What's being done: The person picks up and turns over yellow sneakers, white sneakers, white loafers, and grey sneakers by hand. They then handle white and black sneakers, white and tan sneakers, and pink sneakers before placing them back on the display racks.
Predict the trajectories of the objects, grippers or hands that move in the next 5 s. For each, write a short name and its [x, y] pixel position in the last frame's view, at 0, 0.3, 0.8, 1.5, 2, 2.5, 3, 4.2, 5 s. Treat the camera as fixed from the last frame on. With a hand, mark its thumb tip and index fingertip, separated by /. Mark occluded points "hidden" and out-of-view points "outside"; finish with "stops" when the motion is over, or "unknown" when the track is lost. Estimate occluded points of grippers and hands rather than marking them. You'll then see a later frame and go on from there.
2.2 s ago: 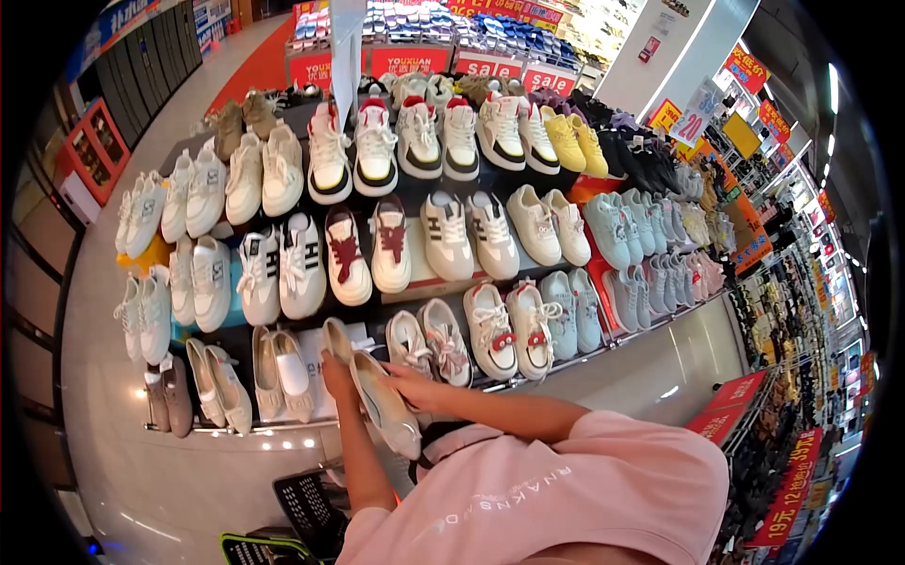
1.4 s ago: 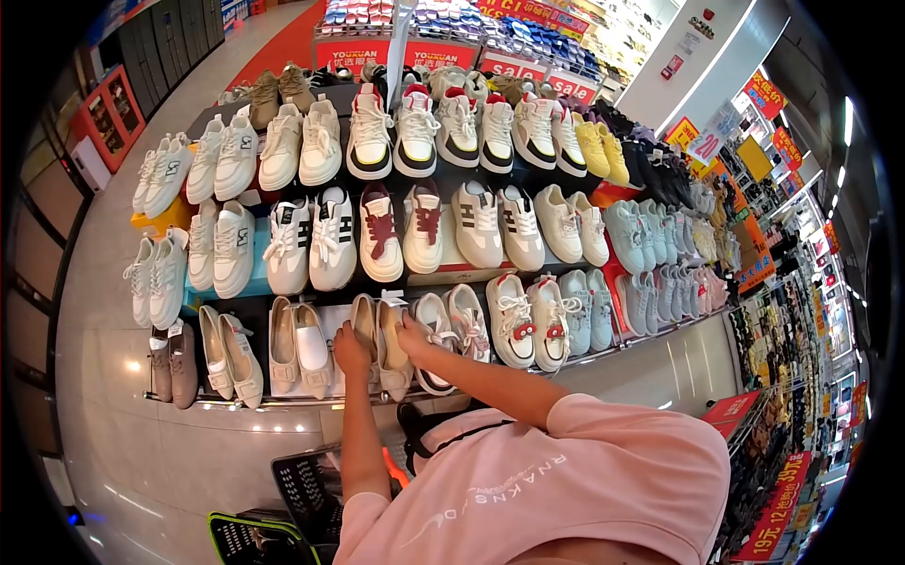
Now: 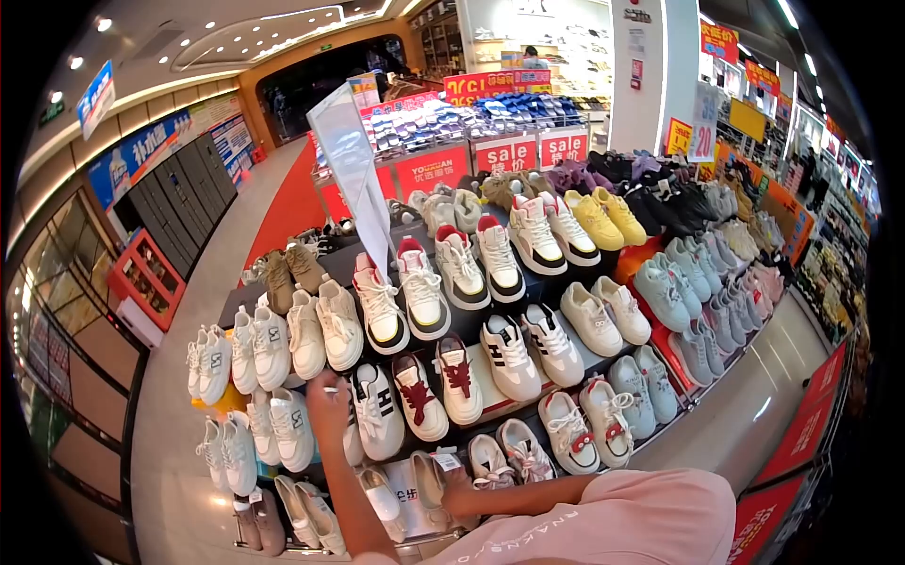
pair of white sneakers with black soles: [322, 329] [322, 329] [332, 327] [329, 337] [408, 426] [481, 456] [504, 436] [414, 415] [409, 416]
left hand: [342, 382]/[333, 379] [344, 289]/[324, 267] [333, 295]/[305, 288] [318, 303]/[307, 299] [413, 421]/[420, 400] [477, 489]/[478, 471] [491, 485]/[501, 468] [416, 440]/[404, 432] [409, 441]/[396, 431]
right hand: [451, 505]/[452, 484] [446, 496]/[435, 481] [532, 466]/[524, 457] [522, 442]/[522, 435] [462, 390]/[432, 397] [503, 423]/[473, 415] [523, 442]/[474, 420] [474, 477]/[457, 419] [466, 466]/[446, 409]

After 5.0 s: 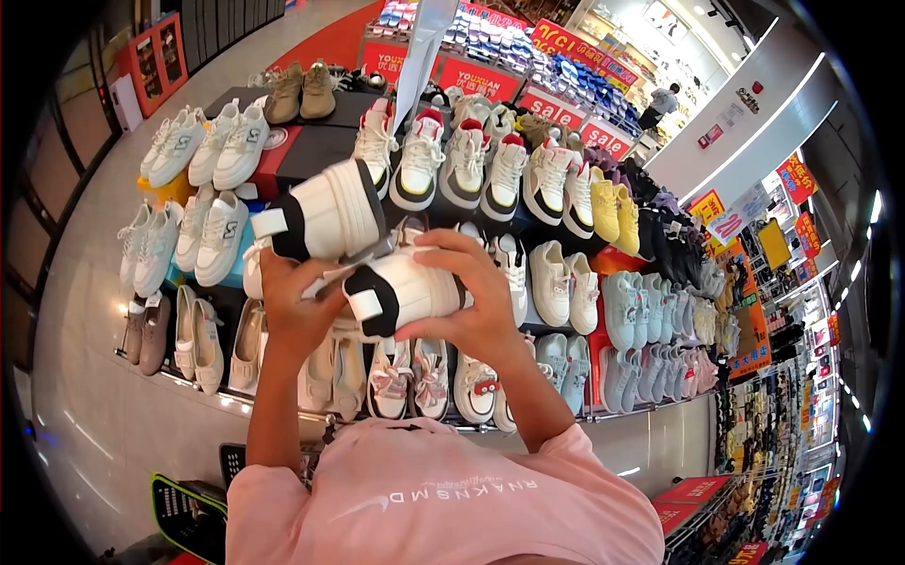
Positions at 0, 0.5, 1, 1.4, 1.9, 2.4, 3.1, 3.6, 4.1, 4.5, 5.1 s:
pair of white sneakers with black soles: [363, 254] [373, 278] [373, 284] [366, 269] [369, 282] [399, 332] [455, 357] [453, 343] [465, 349] [443, 400] [435, 414]
left hand: [348, 283]/[341, 264] [351, 330]/[334, 301] [372, 345]/[392, 310] [353, 321]/[389, 303] [368, 358]/[366, 312] [371, 310]/[385, 291] [418, 320]/[435, 312] [404, 351]/[413, 338] [405, 411]/[386, 337] [375, 446]/[363, 392] [333, 422]/[346, 389]
right hand: [402, 336]/[420, 256] [425, 329]/[441, 261] [452, 319]/[449, 259] [416, 324]/[450, 265] [425, 340]/[450, 265] [463, 293]/[440, 233] [518, 331]/[494, 316] [520, 316]/[504, 310] [525, 363]/[523, 324] [503, 397]/[499, 353] [532, 394]/[502, 373]

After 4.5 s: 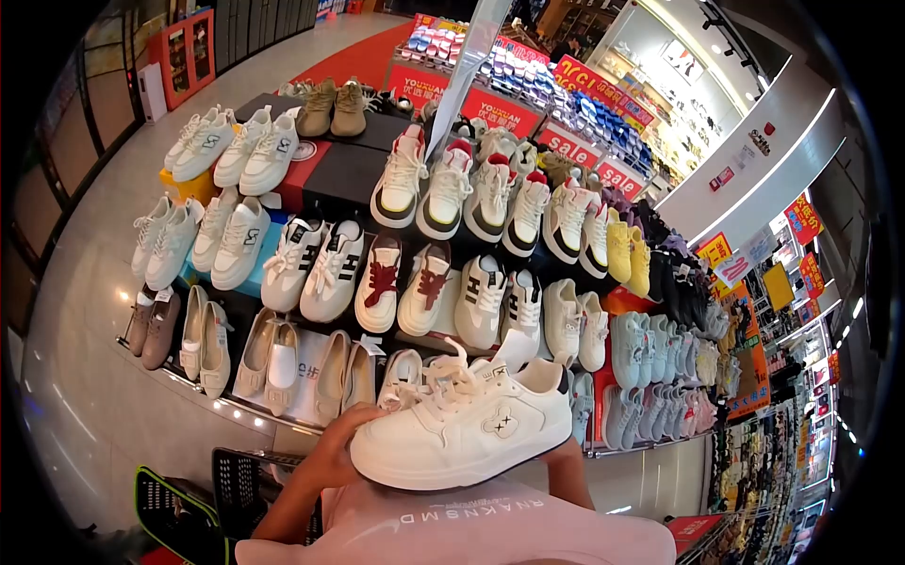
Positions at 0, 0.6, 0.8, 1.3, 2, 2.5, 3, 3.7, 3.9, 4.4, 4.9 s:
pair of white sneakers with black soles: [462, 427] [453, 440] [428, 422] [396, 402] [371, 380] [345, 324] [327, 286] [358, 283] [334, 237] [316, 180] [329, 163]
left hand: [393, 467]/[387, 414] [354, 441]/[366, 410] [338, 405]/[333, 382] [321, 426]/[320, 379] [296, 414]/[283, 368] [230, 378]/[244, 323] [204, 337]/[217, 293] [278, 313]/[268, 284] [243, 264]/[264, 246] [274, 198]/[266, 203] [302, 176]/[307, 193]
right hand: [518, 427]/[517, 385] [546, 425]/[516, 404] [505, 419]/[492, 385] [471, 441]/[473, 365] [462, 394]/[466, 339] [452, 314]/[470, 273] [461, 296]/[452, 226] [443, 251]/[436, 220] [414, 196]/[399, 172] [377, 117]/[371, 126] [344, 242]/[354, 216]

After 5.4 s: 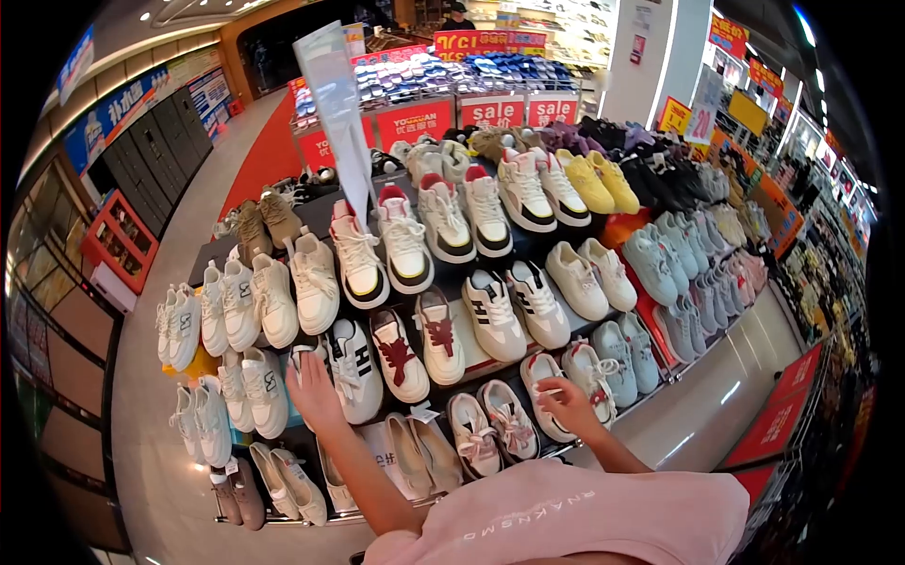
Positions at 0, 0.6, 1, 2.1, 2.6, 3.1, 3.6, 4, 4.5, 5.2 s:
black shopping basket with orange handle: outside outside outside [431, 545] [439, 538] [479, 535] [494, 520] [515, 511] [540, 500] [542, 520]
left hand: [286, 372]/[293, 362] [403, 560]/[389, 562] [489, 536]/[476, 537] [543, 490]/[531, 491] [555, 473]/[545, 473] [555, 468]/[547, 468] [578, 456]/[571, 456] [638, 451]/[632, 452] [638, 477]/[636, 480] [633, 473]/[629, 477]
right hand: [541, 399]/[540, 386] [543, 464]/[539, 449] [575, 450]/[571, 439] [647, 506]/[648, 508] [658, 459]/[655, 460] [685, 498]/[684, 501] [689, 486]/[687, 488] [698, 514]/[695, 516] [706, 495]/[702, 498] [725, 389]/[722, 391]

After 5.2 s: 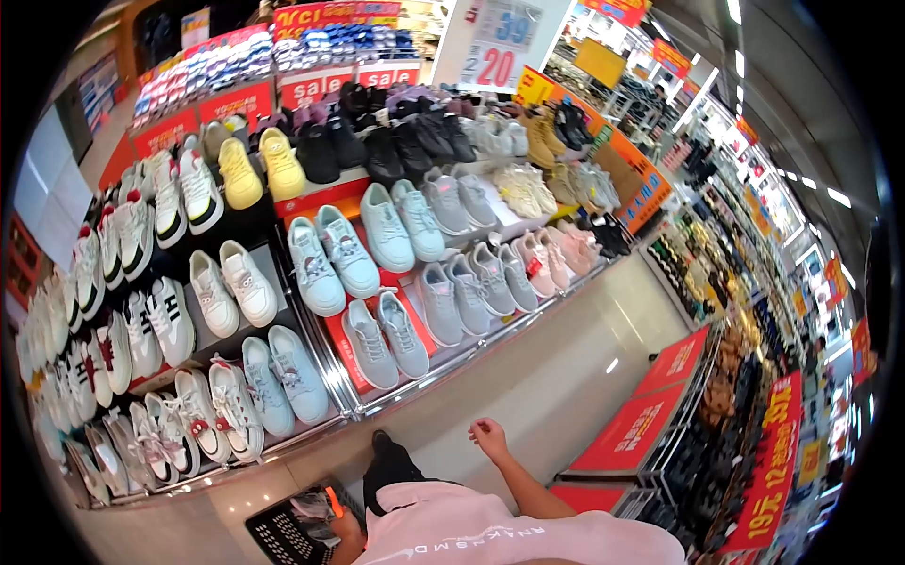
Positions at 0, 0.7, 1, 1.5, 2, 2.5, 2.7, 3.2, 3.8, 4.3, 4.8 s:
yellow sneaker: [239, 174] [239, 174] [239, 174] [239, 174] [238, 166] [236, 168] [236, 168] [236, 168] [241, 173] [288, 170] [276, 316]
yellow sneaker with price tag: [281, 164] [281, 164] [281, 164] [281, 164] [281, 164] [280, 165] [285, 169] [290, 140] [454, 270] [450, 269] [353, 296]
black shopping basket with orange handle: [300, 530] [331, 531] [299, 515] stops
left hand: [343, 506]/[343, 508] [368, 485]/[368, 498] [341, 474]/[322, 483] [257, 203]/[235, 189] [253, 166]/[219, 161] [250, 166]/[219, 163] [250, 165]/[218, 162] [248, 166]/[219, 162] [256, 166]/[223, 158] [275, 163]/[295, 162] [263, 335]/[288, 292]
right hand: [472, 425]/[472, 425] [383, 264]/[383, 259] [383, 237]/[383, 229] [404, 250]/[401, 244] [423, 243]/[425, 237] [271, 152]/[278, 127] [259, 163]/[278, 138] [276, 127]/[292, 110] [477, 243]/[471, 236] [478, 248]/[475, 232] [371, 266]/[342, 271]

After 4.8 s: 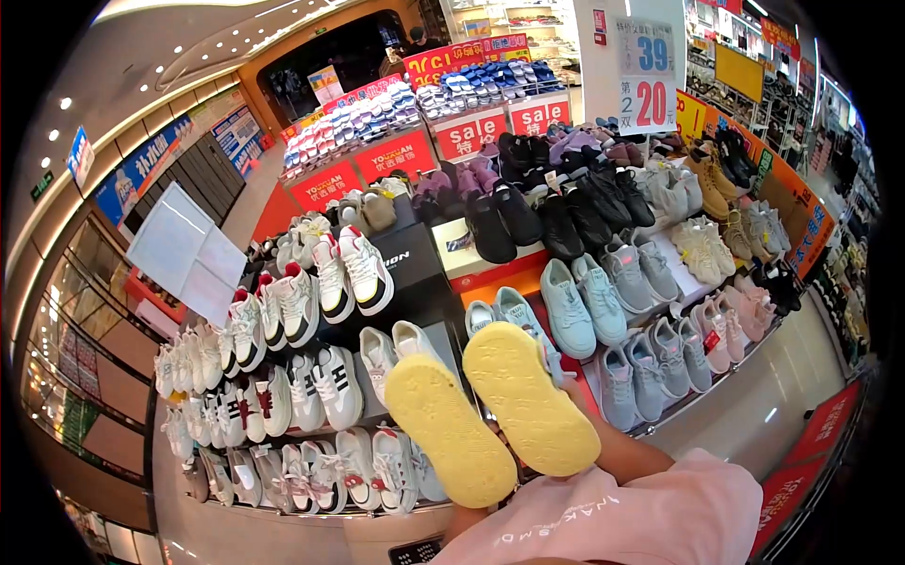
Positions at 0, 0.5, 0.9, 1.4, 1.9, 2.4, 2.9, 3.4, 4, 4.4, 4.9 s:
yellow sneaker: [450, 431] [474, 414] [475, 431] [464, 432] [518, 434] [649, 412] [656, 442] [653, 441] [604, 462] [586, 475] [579, 481]
yellow sneaker with price tag: [530, 398] [549, 416] [546, 419] [575, 399] [612, 362] [640, 384] [635, 403] [605, 394] [592, 406] [578, 425] [578, 423]
left hand: [435, 459]/[464, 415] [442, 441]/[471, 410] [453, 463]/[471, 423] [445, 427]/[421, 416] [534, 444]/[505, 426] [655, 443]/[622, 408] [630, 440]/[599, 412] [620, 445]/[579, 398] [543, 488]/[533, 436] [511, 462]/[515, 436] [528, 466]/[508, 431]
right hand: [552, 390]/[521, 384] [574, 403]/[546, 386] [572, 411]/[533, 411] [591, 400]/[626, 365] [644, 415]/[662, 318] [695, 375]/[655, 360] [684, 394]/[643, 375] [651, 399]/[607, 370] [620, 425]/[569, 387] [589, 451]/[545, 405] [641, 412]/[615, 389]

